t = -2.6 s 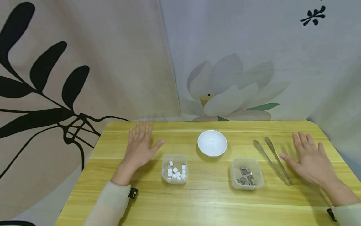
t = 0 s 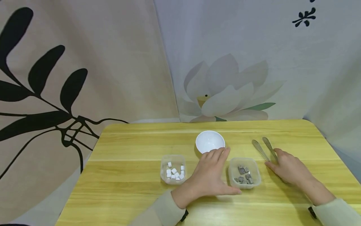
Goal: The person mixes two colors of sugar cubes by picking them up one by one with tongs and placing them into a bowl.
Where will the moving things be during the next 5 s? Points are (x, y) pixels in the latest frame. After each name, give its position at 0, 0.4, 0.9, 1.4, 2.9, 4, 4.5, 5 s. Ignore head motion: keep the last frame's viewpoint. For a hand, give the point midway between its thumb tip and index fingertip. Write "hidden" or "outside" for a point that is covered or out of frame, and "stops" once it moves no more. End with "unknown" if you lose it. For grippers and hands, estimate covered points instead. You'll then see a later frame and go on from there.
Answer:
metal tongs: (271, 159) (272, 160) (274, 159) (278, 152) (296, 145) (290, 159) (283, 163) (279, 164)
right hand: (267, 156) (270, 156) (270, 155) (274, 152) (296, 150) (287, 162) (280, 167) (277, 167)

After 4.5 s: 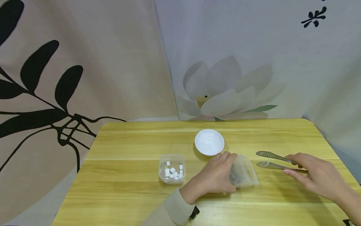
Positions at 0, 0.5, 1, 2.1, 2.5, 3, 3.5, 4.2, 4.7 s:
metal tongs: (283, 163) (279, 164) (276, 166) (259, 171) (256, 172) (258, 171) (273, 166) (257, 138) (245, 137)
brown sugar cube: hidden hidden hidden hidden hidden hidden (246, 167) (230, 139) (207, 149)
right hand: (280, 167) (277, 166) (274, 168) (257, 173) (254, 174) (257, 174) (275, 169) (257, 142) (242, 139)

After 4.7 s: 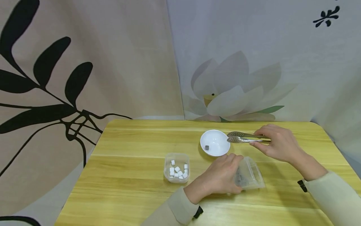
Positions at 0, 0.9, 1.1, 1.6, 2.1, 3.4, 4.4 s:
metal tongs: (251, 138) (291, 162) (288, 166) (276, 174) (266, 179) (286, 154) (250, 140)
brown sugar cube: hidden hidden hidden hidden hidden (258, 155) (210, 149)
right hand: (248, 140) (288, 165) (285, 169) (274, 176) (267, 179) (288, 157) (247, 140)

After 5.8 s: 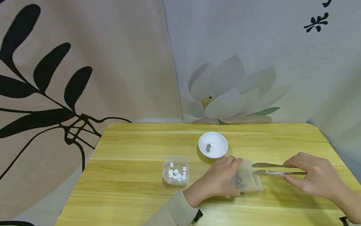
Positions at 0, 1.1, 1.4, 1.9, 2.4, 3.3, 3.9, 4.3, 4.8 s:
metal tongs: (280, 169) (260, 171) (260, 171) (267, 171) (286, 165) (247, 141) (272, 151) (284, 160) (279, 171)
brown sugar cube: hidden hidden hidden hidden (256, 163) (209, 153) stops
right hand: (279, 172) (259, 174) (260, 174) (267, 174) (287, 168) (245, 143) (272, 153) (283, 164) (276, 174)

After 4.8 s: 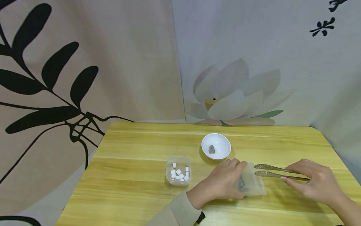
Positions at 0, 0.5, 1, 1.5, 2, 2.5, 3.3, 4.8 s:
metal tongs: (282, 173) (264, 174) (261, 175) (263, 174) (261, 176) (265, 175) (284, 164) (275, 154)
brown sugar cube: hidden hidden hidden hidden hidden hidden (257, 161) (214, 154)
right hand: (279, 176) (266, 177) (264, 177) (264, 177) (263, 178) (267, 177) (284, 167) (275, 157)

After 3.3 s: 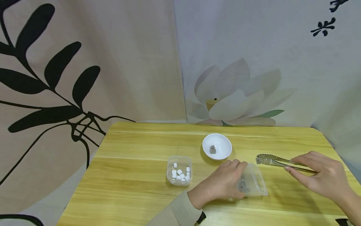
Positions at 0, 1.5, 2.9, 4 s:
metal tongs: (285, 163) (276, 154) (273, 180) (267, 180)
brown sugar cube: (258, 161) (215, 154) stops
right hand: (285, 166) (276, 156) (272, 182) (267, 182)

